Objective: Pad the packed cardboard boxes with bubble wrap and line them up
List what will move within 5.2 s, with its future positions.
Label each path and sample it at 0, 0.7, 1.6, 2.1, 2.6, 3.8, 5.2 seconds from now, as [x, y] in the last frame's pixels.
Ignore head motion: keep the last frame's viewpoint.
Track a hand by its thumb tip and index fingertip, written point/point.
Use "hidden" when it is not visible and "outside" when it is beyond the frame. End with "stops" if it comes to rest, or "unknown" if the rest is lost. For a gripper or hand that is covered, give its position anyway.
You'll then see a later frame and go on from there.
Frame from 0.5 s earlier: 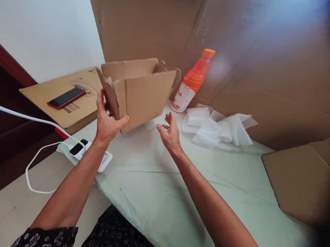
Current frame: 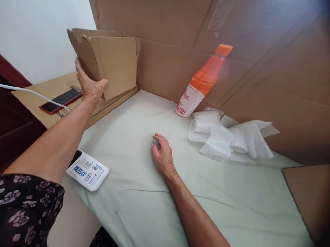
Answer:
cardboard box with white carton: [107, 63] hidden [139, 80] stops
cardboard box with tissue packs: [312, 199] [312, 199] [312, 199] outside [213, 195] [161, 142] [179, 148]
bubble wrap sheet: hidden hidden hidden hidden hidden [311, 156] [258, 139]
right hand: [154, 145]/[151, 138] [153, 144]/[148, 141] outside unknown

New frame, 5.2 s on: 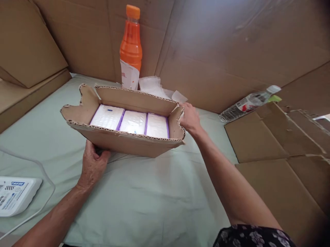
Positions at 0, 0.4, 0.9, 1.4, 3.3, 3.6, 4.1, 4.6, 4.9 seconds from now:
cardboard box with tissue packs: [128, 125] [124, 125] [123, 123] [121, 123] [146, 104] stops
bubble wrap sheet: [178, 98] [200, 127] [192, 141] [228, 106] [235, 137] [237, 135] [180, 165] [149, 173] [131, 177]
left hand: [108, 150]/[101, 141] [108, 150]/[100, 142] [108, 152]/[99, 144] [107, 151]/[100, 142] [121, 134]/[114, 122] [121, 135]/[114, 121] [141, 197]/[143, 169] [124, 217]/[134, 196] [122, 186]/[132, 176]
right hand: [170, 111]/[173, 106] [218, 130]/[214, 123] [190, 146]/[188, 142] [236, 112]/[232, 110] [184, 92]/[179, 92] [207, 129]/[209, 125] [189, 177]/[177, 173] unknown

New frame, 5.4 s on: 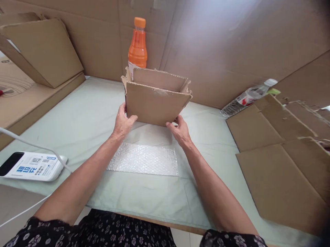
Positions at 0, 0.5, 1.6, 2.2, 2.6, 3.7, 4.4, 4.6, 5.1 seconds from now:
cardboard box with tissue packs: [155, 98] [158, 111] [158, 111] [158, 111] [158, 111] [158, 111] [169, 128] [132, 136] [128, 121]
bubble wrap sheet: [144, 159] [142, 159] [152, 186] [160, 176] [182, 83] [168, 96] [166, 127] [133, 135] [123, 114]
left hand: [135, 116]/[129, 103] [112, 151]/[108, 140] [119, 163]/[123, 149] [127, 167]/[129, 175] [122, 91]/[128, 86] [145, 81]/[142, 95] [132, 150]/[130, 134] [97, 166]/[79, 143] [96, 149]/[68, 113]
right hand: [168, 123]/[171, 115] [173, 151]/[174, 145] [188, 204]/[193, 181] unknown

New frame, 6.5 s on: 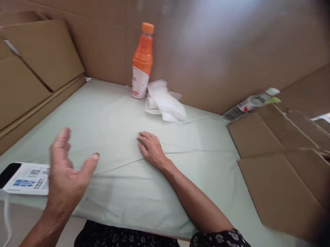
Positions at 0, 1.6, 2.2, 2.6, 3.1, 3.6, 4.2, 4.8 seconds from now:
cardboard box with snack bags: [260, 132] [178, 149] [154, 127] [155, 127] [158, 126] [161, 125] [164, 110] [163, 109]
long bubble wrap strip: hidden hidden hidden hidden [214, 142] [207, 151] [207, 151] [191, 153]
left hand: [94, 154]/[63, 127] [136, 134]/[132, 128] unknown
right hand: [139, 145]/[135, 140] [229, 173]/[222, 161] [191, 130]/[179, 128] unknown

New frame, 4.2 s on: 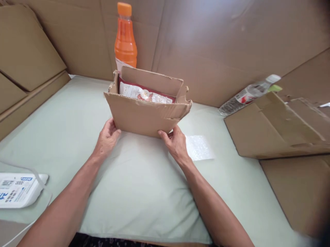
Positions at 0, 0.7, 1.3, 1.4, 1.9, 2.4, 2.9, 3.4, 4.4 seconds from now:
long bubble wrap strip: [199, 148] [182, 151] [153, 186] [153, 194] [155, 205] [151, 190] [151, 180] [150, 177] [148, 177]
left hand: [122, 130]/[119, 117] [110, 134]/[108, 126] [147, 188]/[154, 159] [151, 200]/[159, 176] [147, 237]/[160, 236] [138, 196]/[147, 180] [134, 194]/[140, 176] [134, 190]/[141, 179] [135, 191]/[143, 179]
right hand: [159, 130]/[164, 127] [191, 153]/[181, 146] [166, 185]/[154, 180] [158, 192]/[151, 180] [172, 168]/[158, 157] [165, 230]/[161, 191] [157, 176]/[155, 166] [150, 220]/[151, 197] [158, 200]/[155, 188]

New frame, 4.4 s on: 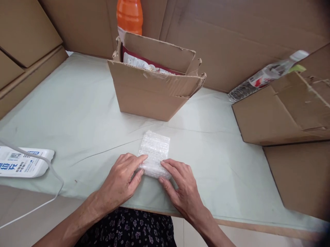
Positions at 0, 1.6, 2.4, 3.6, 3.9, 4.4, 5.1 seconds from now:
cardboard box with snack bags: [154, 80] [157, 80] [156, 75] [156, 75] [70, 68] [56, 41] [49, 33]
long bubble wrap strip: [154, 155] hidden [156, 68] [156, 68] [72, 63] hidden hidden
left hand: [140, 168]/[148, 157] [131, 102]/[140, 103] [119, 89]/[102, 57] [88, 130]/[78, 113] [84, 134]/[80, 118] [101, 147]/[101, 136] [101, 147]/[104, 139]

